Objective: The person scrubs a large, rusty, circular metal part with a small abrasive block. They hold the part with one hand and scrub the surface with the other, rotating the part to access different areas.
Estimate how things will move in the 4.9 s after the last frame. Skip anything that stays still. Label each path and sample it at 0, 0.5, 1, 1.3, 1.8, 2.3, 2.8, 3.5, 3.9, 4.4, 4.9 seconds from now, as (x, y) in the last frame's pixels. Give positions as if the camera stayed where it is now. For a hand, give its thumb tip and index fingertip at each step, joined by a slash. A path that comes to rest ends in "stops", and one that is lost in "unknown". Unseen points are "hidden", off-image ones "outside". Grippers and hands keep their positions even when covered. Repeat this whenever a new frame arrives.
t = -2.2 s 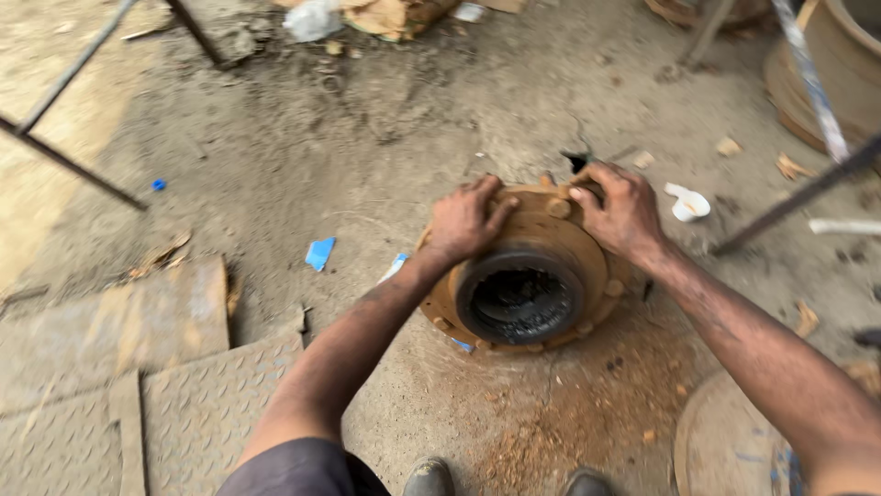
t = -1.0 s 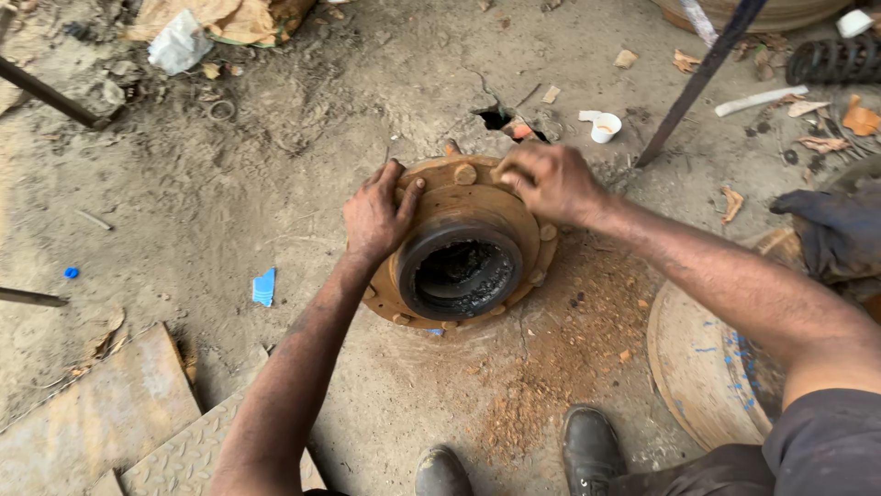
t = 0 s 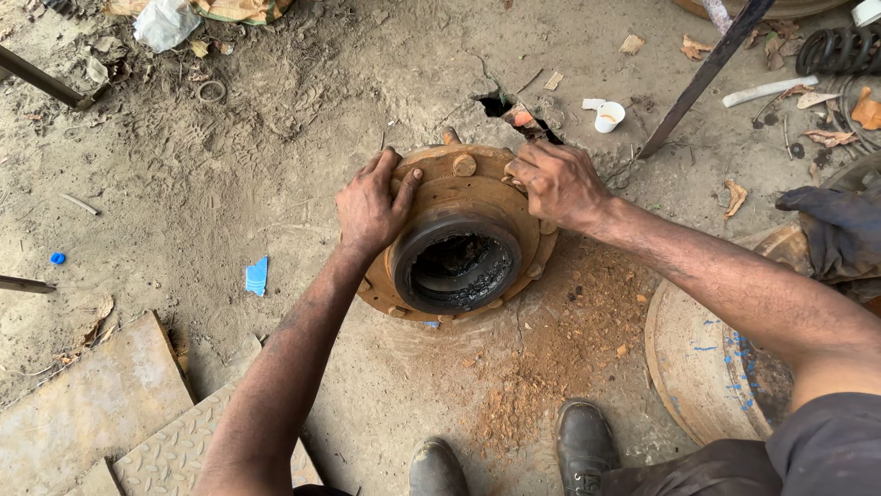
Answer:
large rusty wheel hub: (457, 236) (456, 236) (451, 237) (453, 238) (452, 239) (449, 250) (440, 252) (448, 243) (447, 241) (447, 238) (452, 230)
small brown abrasive block: (511, 176) (513, 173) (507, 176) (520, 166) (539, 165) (532, 181) (539, 188) (540, 176) (543, 176) (541, 175) (548, 171)
right hand: (531, 167)/(516, 166) (534, 155)/(518, 158) (528, 163)/(510, 162) (541, 160)/(526, 153) (550, 156)/(550, 158) (539, 186)/(540, 171) (544, 195)/(546, 185) (546, 184)/(547, 182) (545, 185)/(546, 178) (544, 183)/(547, 195) (548, 180)/(548, 186)

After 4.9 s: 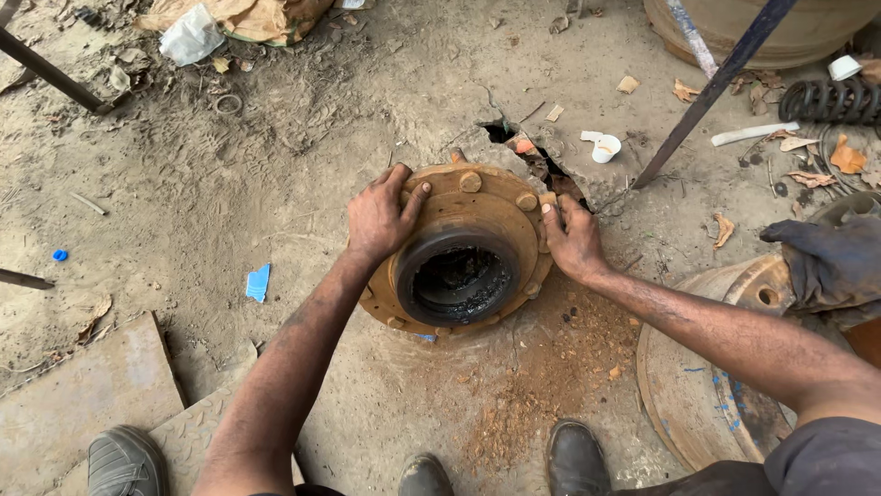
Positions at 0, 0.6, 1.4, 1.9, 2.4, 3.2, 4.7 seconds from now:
small brown abrasive block: (548, 201) (539, 219) (525, 209) (533, 222) (526, 226) (505, 228) (539, 228)
right hand: (548, 209)/(548, 216) (540, 228)/(536, 229) (528, 214)/(534, 209) (535, 229)/(543, 218) (537, 231)/(535, 228) (517, 239)/(514, 227) (545, 231)/(548, 249)

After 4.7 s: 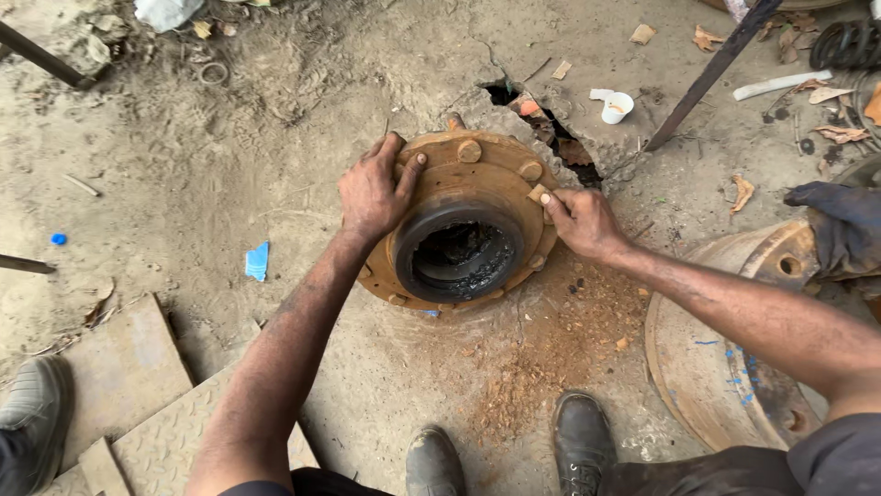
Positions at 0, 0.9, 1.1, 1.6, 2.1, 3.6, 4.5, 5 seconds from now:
small brown abrasive block: (540, 194) (521, 192) (490, 175) (455, 178) (444, 182) (446, 174) (438, 183) (422, 188)
left hand: (422, 158)/(402, 152) (422, 157)/(400, 155) (424, 154)/(401, 151) (414, 152)/(406, 153) (415, 161)/(411, 152) (417, 158)/(418, 146) (426, 153)/(423, 139) (428, 148)/(428, 134)
right hand: (546, 197)/(549, 216) (532, 201)/(527, 212) (496, 181)/(508, 206) (468, 178)/(475, 196) (452, 179)/(462, 189) (456, 172)/(474, 182) (445, 186)/(471, 185) (426, 188)/(454, 190)

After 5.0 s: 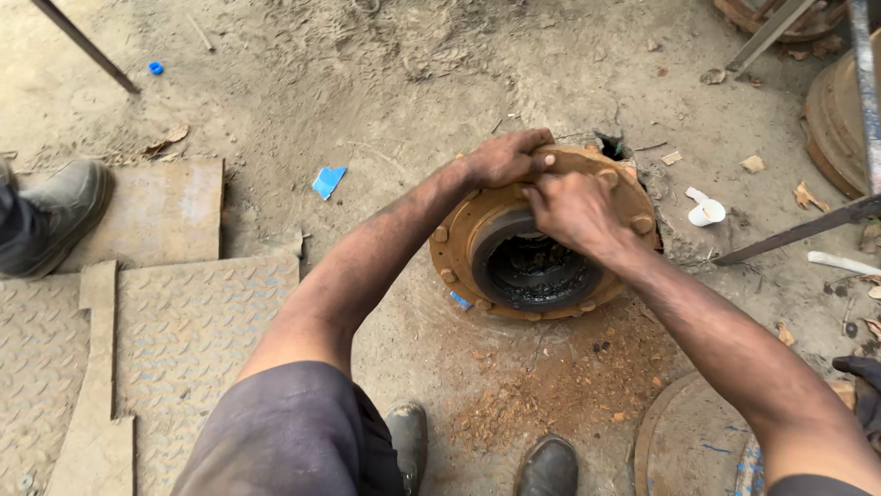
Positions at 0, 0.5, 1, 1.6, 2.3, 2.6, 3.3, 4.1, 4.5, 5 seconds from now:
large rusty wheel hub: (542, 234) (535, 236) (531, 234) (532, 237) (533, 235) (535, 233) (532, 235) (533, 237) (524, 238) (532, 237)
small brown abrasive block: (524, 190) (497, 202) (482, 206) (471, 188) (477, 185) (471, 188) (462, 194) (466, 195) (541, 196) (524, 175)
left hand: (554, 158)/(552, 148) (546, 155)/(554, 156) (542, 151)/(554, 156) (548, 153)/(554, 141) (542, 154)/(552, 147) (549, 149)/(553, 136) (545, 152)/(550, 161) (551, 155)/(553, 155) (528, 126)/(535, 153) (520, 115)/(525, 146)
right hand: (530, 192)/(551, 206) (498, 206)/(532, 224) (485, 206)/(511, 223) (473, 188)/(488, 191) (479, 186)/(496, 196) (472, 194)/(489, 198) (460, 196)/(476, 201) (465, 199)/(478, 200) (548, 202)/(553, 213) (541, 178)/(546, 189)

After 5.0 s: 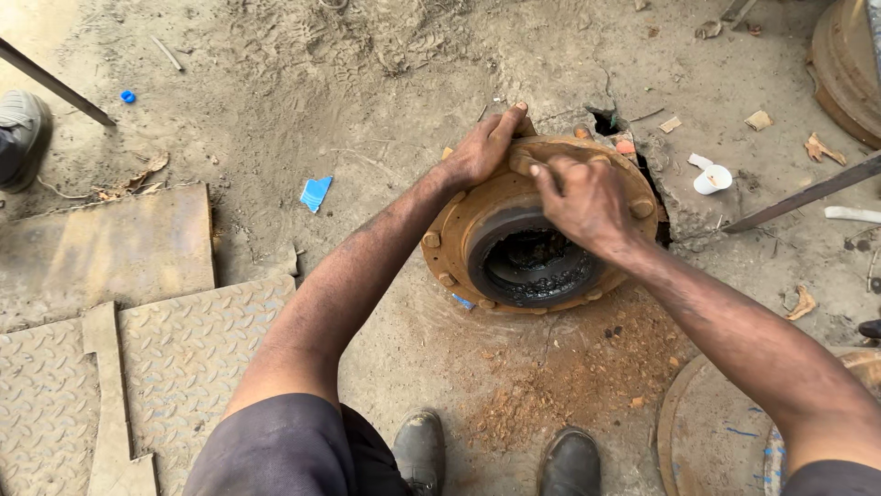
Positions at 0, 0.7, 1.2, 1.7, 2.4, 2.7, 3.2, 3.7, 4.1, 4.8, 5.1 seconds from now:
large rusty wheel hub: (538, 227) (545, 225) (544, 223) (546, 232) (545, 232) (544, 232) (546, 228) (545, 230) (539, 226) (491, 211) (489, 210)
small brown abrasive block: (526, 164) (610, 178) (598, 145) (621, 154) (628, 154) (628, 156) (630, 154) (631, 154) (639, 162) (617, 192) (587, 284)
left hand: (518, 102)/(524, 132) (537, 124)/(520, 148) (534, 119)/(513, 151) (552, 129)/(542, 139) (554, 129)/(544, 133) (554, 128)/(547, 131) (555, 125)/(546, 128) (560, 124)/(549, 127) (600, 143)/(570, 134) (602, 150)/(575, 119) (602, 145)/(559, 136)
right hand: (544, 167)/(550, 178) (621, 182)/(619, 201) (614, 151)/(623, 176) (629, 159)/(631, 167) (638, 158)/(642, 177) (639, 162)/(642, 176) (640, 159)/(643, 177) (640, 161)/(643, 175) (640, 162)/(653, 186) (617, 194)/(626, 228) (593, 291)/(597, 318)

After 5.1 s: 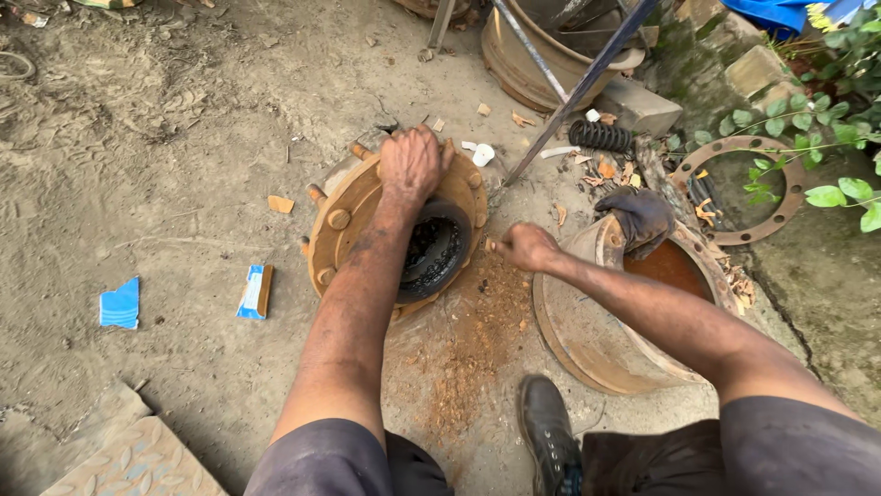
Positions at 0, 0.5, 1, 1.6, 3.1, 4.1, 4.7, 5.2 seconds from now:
large rusty wheel hub: (398, 231) (396, 229) (407, 227) (449, 206) (450, 192) (448, 196) (447, 203) (446, 214)
small brown abrasive block: (491, 245) (502, 217) (498, 146) (503, 194) (484, 184) (485, 166) (488, 172) (495, 172)
left hand: (453, 145)/(420, 152) (441, 134)/(407, 146) (440, 137)/(408, 142) (450, 141)/(423, 136) (449, 140)/(427, 128) (446, 142)/(424, 130) (448, 145)/(425, 133) (450, 154)/(424, 141)
right hand: (498, 246)/(512, 263) (508, 221)/(520, 237) (505, 156)/(493, 169) (506, 200)/(502, 199) (490, 189)/(490, 181) (494, 168)/(493, 163) (496, 176)/(497, 170) (502, 167)/(499, 164)

